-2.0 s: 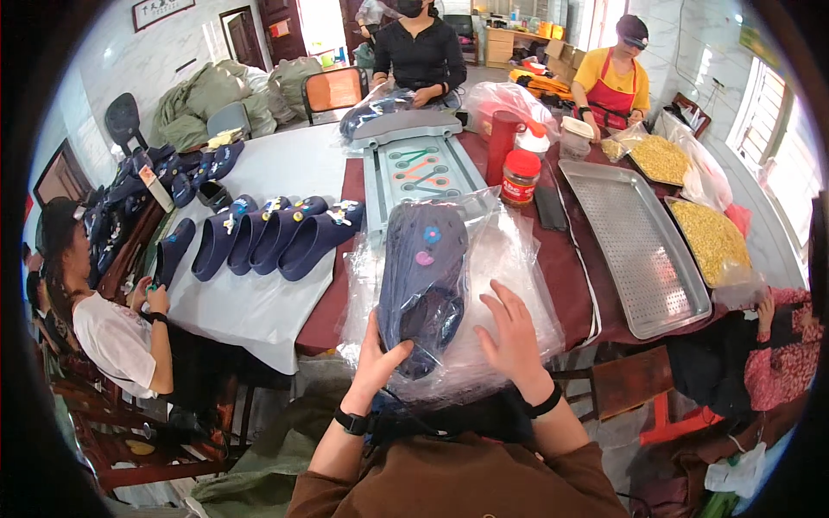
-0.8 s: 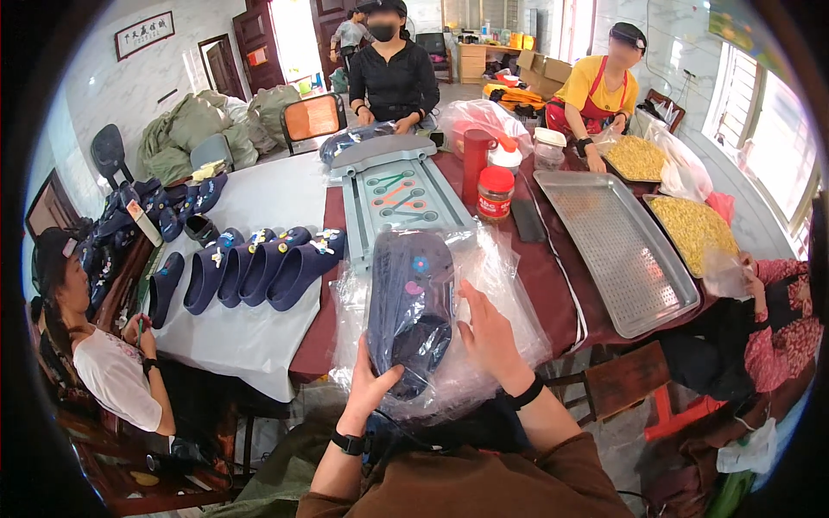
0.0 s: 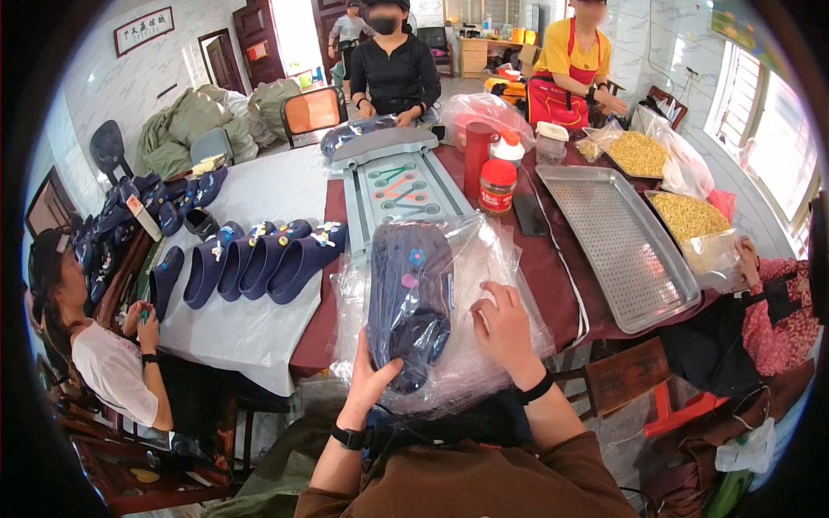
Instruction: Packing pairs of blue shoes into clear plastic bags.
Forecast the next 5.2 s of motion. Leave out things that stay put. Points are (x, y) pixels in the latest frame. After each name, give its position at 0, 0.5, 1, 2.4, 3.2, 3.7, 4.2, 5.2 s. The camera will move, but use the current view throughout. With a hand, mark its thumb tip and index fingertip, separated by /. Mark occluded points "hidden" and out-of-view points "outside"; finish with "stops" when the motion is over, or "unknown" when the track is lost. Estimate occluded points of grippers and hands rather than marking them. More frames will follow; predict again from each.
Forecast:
pair of navy clogs in a clear bag: (409, 302) (409, 301) (413, 299) (298, 517) outside outside (336, 491) outside
left hand: (399, 361)/(372, 323) (399, 361)/(374, 323) (404, 360)/(377, 322) (281, 515)/(257, 503) outside outside (321, 492)/(328, 500) outside
right hand: (478, 315)/(477, 310) (507, 330)/(508, 328) (484, 356)/(467, 345) (490, 349)/(477, 344) stops

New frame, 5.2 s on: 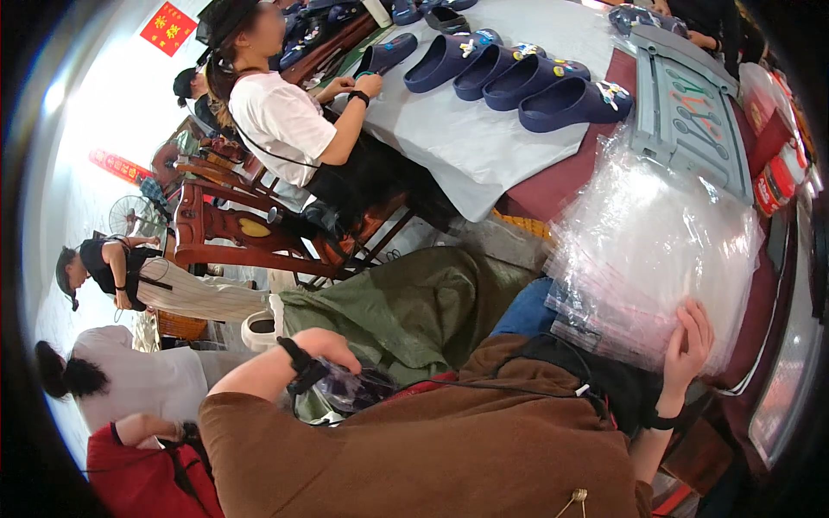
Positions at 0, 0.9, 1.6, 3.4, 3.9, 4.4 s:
pair of navy clogs in a clear bag: (350, 386) (373, 318) (356, 297) hidden hidden hidden
left hand: (358, 374)/(336, 366) (371, 331)/(365, 300) (337, 308)/(324, 278) (410, 264)/(427, 257) (380, 204)/(405, 208) (493, 251)/(462, 253)

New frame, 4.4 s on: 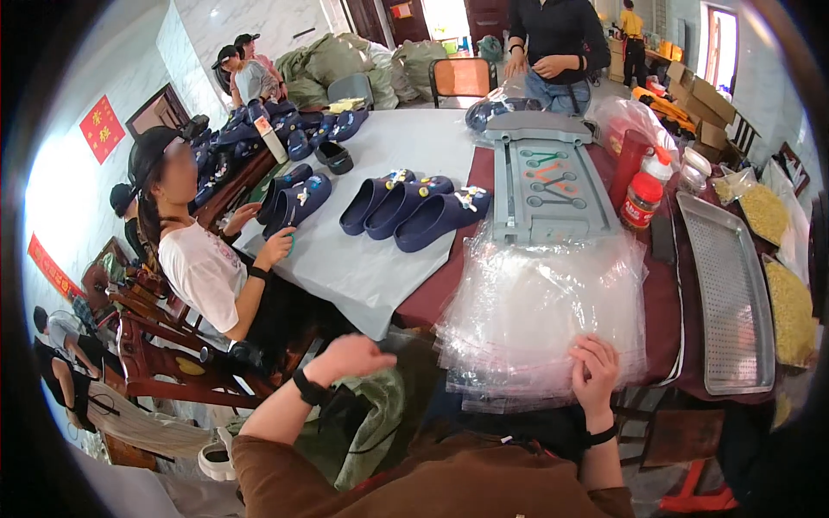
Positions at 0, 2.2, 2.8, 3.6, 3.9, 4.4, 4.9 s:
navy clog with white and yellow charms: (372, 201) (395, 197) (423, 215) (394, 211) (392, 213) (379, 208) (394, 214)
left hand: (395, 361)/(371, 369) (399, 226)/(384, 207) (448, 241)/(430, 229) (426, 266)/(412, 251) (424, 266)/(410, 253) (408, 247)/(395, 236) (418, 234)/(406, 233)

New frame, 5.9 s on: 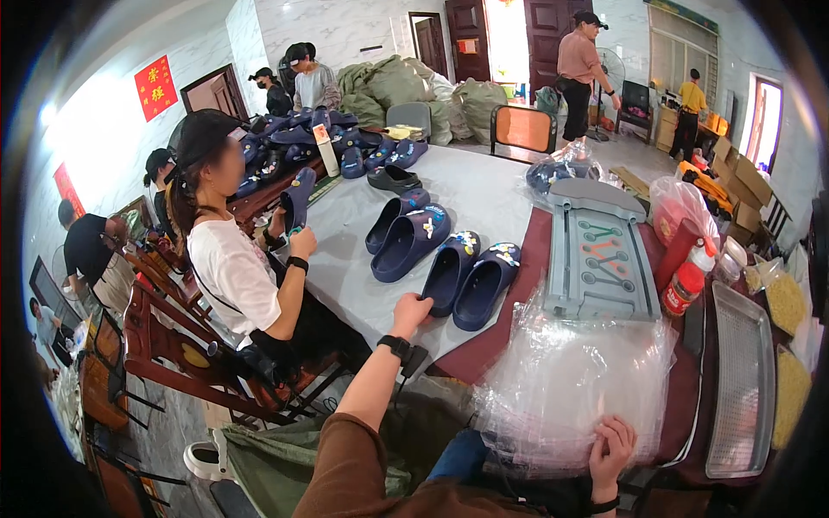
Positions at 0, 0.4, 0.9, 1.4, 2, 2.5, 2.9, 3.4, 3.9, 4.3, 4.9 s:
navy clog with white and yellow charms: (449, 272) (432, 266) (434, 266) (441, 265) (462, 283) (477, 271) stops
navy clog with round yellow charm: (297, 199) (297, 199) (297, 199) (297, 199) (297, 199) (297, 199) (427, 250) (435, 265) (434, 279) stops
navy Alice clog with white charms: (411, 242) (411, 242) (411, 242) (411, 242) (411, 242) (411, 242) (411, 242) (411, 242) (411, 242) (422, 222) (446, 174)
navy Alice clog with red charm: (392, 218) (392, 218) (392, 218) (392, 218) (392, 218) (392, 218) (392, 218) (392, 218) (392, 218) (397, 214) (384, 185)
left hand: (431, 298)/(424, 301) (414, 309)/(404, 293) (416, 319)/(404, 301) (423, 310)/(411, 294) (439, 325)/(430, 314) (436, 293)/(420, 280) (449, 259)/(428, 238) (464, 292)/(440, 254) (384, 257)/(371, 244) (398, 240)/(392, 221) (376, 234)/(378, 215)

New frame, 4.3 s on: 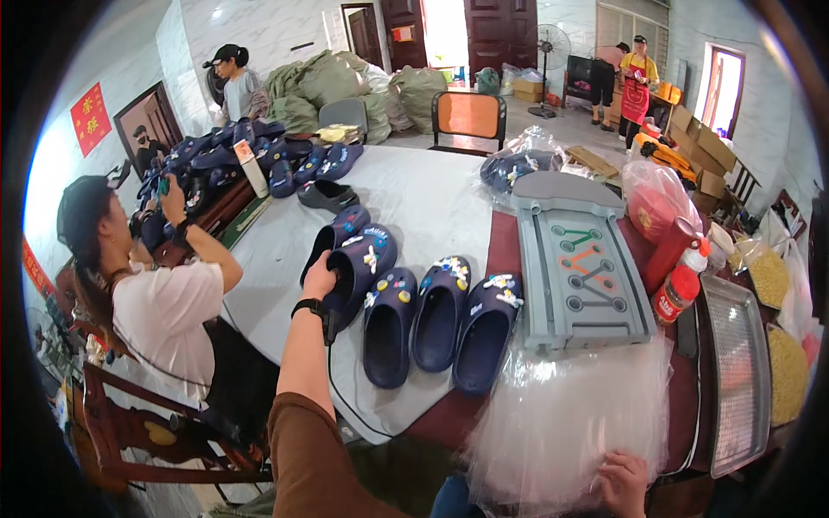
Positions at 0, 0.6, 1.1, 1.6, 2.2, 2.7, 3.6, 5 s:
navy Alice clog with white charms: (358, 275) (361, 328) hidden (648, 474) (629, 462) (648, 464) (660, 484) (423, 297)
navy Alice clog with red charm: (332, 241) (303, 227) (664, 370) (606, 440) (584, 449) (589, 449) (607, 476) (607, 476)
left hand: (338, 270)/(328, 248) (305, 286)/(303, 263) (543, 417)/(562, 394) (577, 470)/(576, 432) (542, 463)/(524, 423) (518, 461)/(519, 428) (555, 507)/(554, 456) (428, 347)/(407, 325)
right hand: (606, 479)/(604, 467) (598, 475)/(598, 464) (592, 494)/(649, 436) (612, 453)/(649, 410) (615, 453)/(648, 417) (628, 463)/(663, 424) (620, 454)/(660, 412) (586, 462)/(612, 435)

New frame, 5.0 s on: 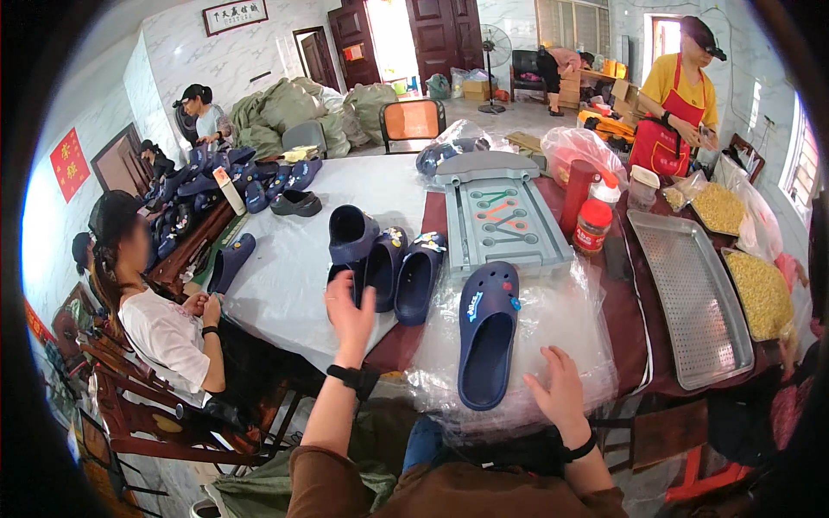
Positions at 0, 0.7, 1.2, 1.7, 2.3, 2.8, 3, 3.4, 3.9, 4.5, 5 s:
navy clog with white charms: (418, 277) (407, 279) (495, 298) (499, 318) (513, 316) (525, 320) (539, 325) (590, 327) (606, 335) (614, 332) (620, 331)
navy Alice clog with red charm: (487, 334) (487, 335) (548, 312) (551, 325) (559, 311) (565, 306) (579, 306) (636, 306) (652, 314) (663, 312) (677, 304)
clear plastic bag: (518, 343) (518, 343) (518, 343) (518, 343) (518, 343) (518, 343) (518, 343) (518, 343) (518, 343) (515, 306) (512, 270)
left hand: (370, 290)/(351, 274) (399, 338)/(394, 326) (480, 381)/(480, 366) (515, 391)/(499, 353) (510, 408)/(517, 374) (503, 416)/(515, 380) (508, 393)/(520, 350) (509, 402)/(530, 367) (507, 380)/(524, 361) (427, 315)/(450, 297) (529, 342)/(542, 329)
right hand: (527, 378)/(546, 350) (497, 360)/(512, 338) (540, 345)/(540, 331) (550, 357)/(563, 343) (505, 380)/(556, 324) (542, 372)/(576, 320) (568, 367)/(601, 319) (619, 381)/(646, 339) (629, 392)/(653, 351) (634, 391)/(659, 352) (639, 397)/(668, 354)

